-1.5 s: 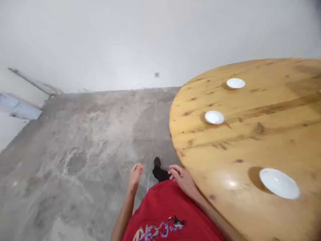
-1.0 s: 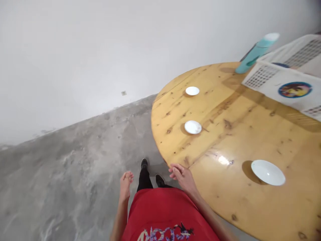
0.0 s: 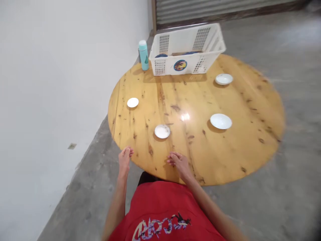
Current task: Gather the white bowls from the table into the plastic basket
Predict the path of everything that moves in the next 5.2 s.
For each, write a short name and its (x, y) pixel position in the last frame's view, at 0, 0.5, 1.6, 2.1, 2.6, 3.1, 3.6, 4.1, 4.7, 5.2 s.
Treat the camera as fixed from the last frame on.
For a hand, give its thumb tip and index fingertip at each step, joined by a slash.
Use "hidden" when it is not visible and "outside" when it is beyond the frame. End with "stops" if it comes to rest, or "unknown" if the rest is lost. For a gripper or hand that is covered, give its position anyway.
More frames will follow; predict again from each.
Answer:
small white bowl: (132, 102) (132, 102) (159, 124) (161, 127) (162, 127) (181, 151) (243, 192) (246, 145) (224, 120) (215, 121)
left hand: (131, 146)/(132, 147) (129, 115)/(130, 117) (152, 122)/(152, 125) (154, 122)/(154, 123) (155, 125)/(156, 126) (173, 148)/(174, 148) (230, 185)/(229, 188) (237, 144)/(235, 146) (221, 121)/(213, 119) (216, 121)/(206, 119)
right hand: (171, 153)/(171, 153) (170, 136)/(170, 137) (164, 132)/(163, 131) (168, 141)/(169, 141) (169, 148)/(170, 151) (187, 155)/(183, 156) (264, 206)/(247, 201) (263, 149)/(252, 152) (237, 120)/(230, 122) (228, 121)/(223, 118)

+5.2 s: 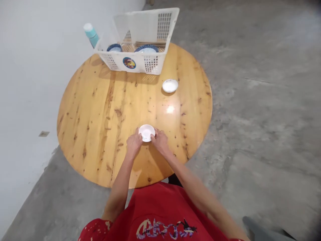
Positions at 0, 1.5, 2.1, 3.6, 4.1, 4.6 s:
small white bowl: (146, 133) (171, 83) (168, 87) (217, 116) (275, 74) (245, 66)
left hand: (140, 135)/(138, 130) (166, 87)/(167, 88) (165, 90)/(162, 91) (210, 120)/(204, 116) (267, 78)/(261, 76) (246, 68)/(237, 67)

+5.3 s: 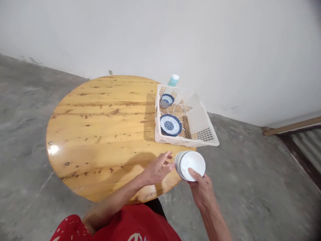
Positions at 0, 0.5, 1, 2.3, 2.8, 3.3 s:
small white bowl: (193, 165) (203, 112) (186, 107) hidden hidden (183, 108)
white bowl with floral marks: (190, 165) (201, 113) (185, 108) hidden hidden (182, 109)
shallow white bowl: (187, 165) (200, 114) (184, 109) hidden hidden (181, 110)
white bowl with patterned rim: (185, 165) (198, 115) (183, 109) hidden hidden (180, 110)
left hand: (171, 165)/(172, 153) (134, 158)/(130, 151) (133, 160)/(129, 151) stops
right hand: (188, 167)/(187, 164) (199, 118)/(199, 116) (185, 111)/(185, 110) unknown

